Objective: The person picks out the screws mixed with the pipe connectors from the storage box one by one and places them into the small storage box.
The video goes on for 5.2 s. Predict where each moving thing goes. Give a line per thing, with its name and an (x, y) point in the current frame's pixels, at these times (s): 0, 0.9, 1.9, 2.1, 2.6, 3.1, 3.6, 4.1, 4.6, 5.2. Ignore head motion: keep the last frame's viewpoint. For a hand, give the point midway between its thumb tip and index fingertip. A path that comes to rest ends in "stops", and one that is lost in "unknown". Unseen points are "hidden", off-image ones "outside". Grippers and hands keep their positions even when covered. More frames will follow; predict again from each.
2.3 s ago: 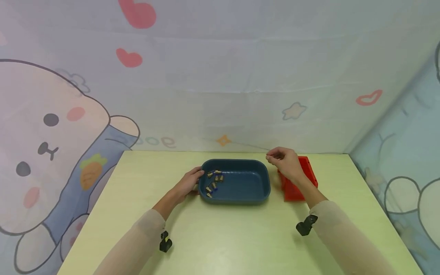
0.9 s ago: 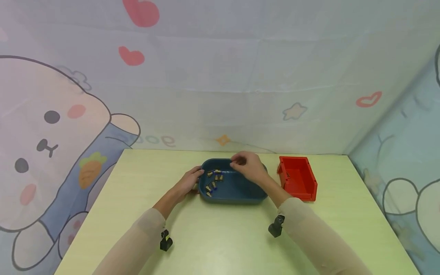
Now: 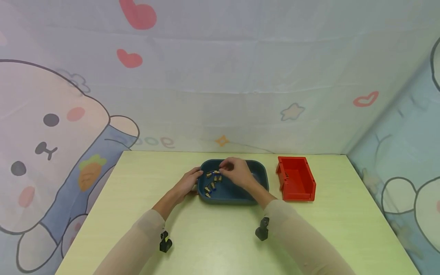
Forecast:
right hand: (218, 167) (209, 172) (206, 173) (206, 175) (206, 178) (207, 181) (209, 182) (209, 180) (210, 177) (212, 171)

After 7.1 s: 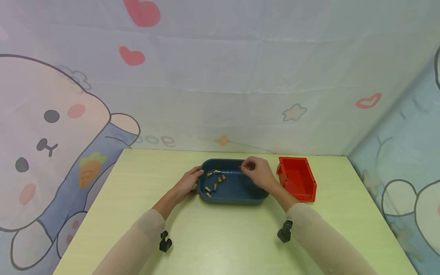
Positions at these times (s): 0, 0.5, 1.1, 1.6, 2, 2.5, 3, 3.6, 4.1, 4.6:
small dark screw: (240, 167) (242, 167) (246, 164) (256, 162) (262, 158) (274, 154) (282, 154) (288, 155) (291, 158) (291, 162)
right hand: (239, 167) (241, 167) (244, 165) (254, 161) (260, 159) (270, 155) (278, 154) (283, 155) (287, 158) (285, 160)

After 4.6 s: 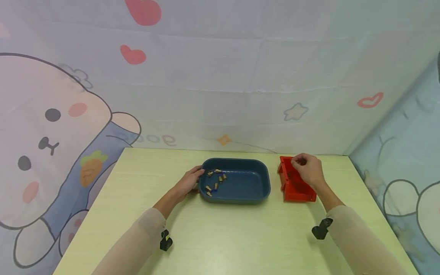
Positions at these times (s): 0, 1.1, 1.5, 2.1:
right hand: (286, 160) (285, 160) (276, 156) (260, 156)

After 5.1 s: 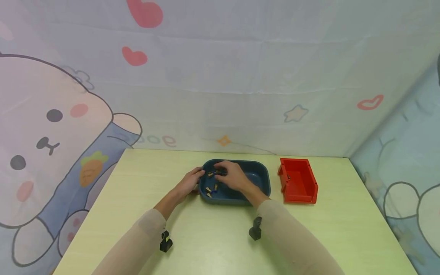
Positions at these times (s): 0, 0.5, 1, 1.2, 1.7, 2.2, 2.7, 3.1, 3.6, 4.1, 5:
right hand: (214, 169) (213, 168) (214, 169) (215, 169) (215, 174) (215, 177) (215, 178) (215, 179) (214, 177) (216, 177) (224, 173)

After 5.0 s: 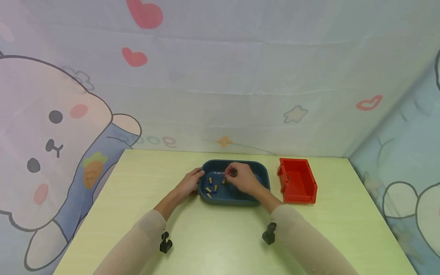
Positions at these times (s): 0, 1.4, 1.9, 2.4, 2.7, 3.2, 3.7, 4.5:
small dark screw: (223, 173) (245, 167) (250, 165) (263, 162) (268, 161) (277, 160) (286, 162) (292, 163)
right hand: (224, 173) (245, 167) (249, 166) (261, 163) (266, 163) (275, 162) (283, 161) (287, 163)

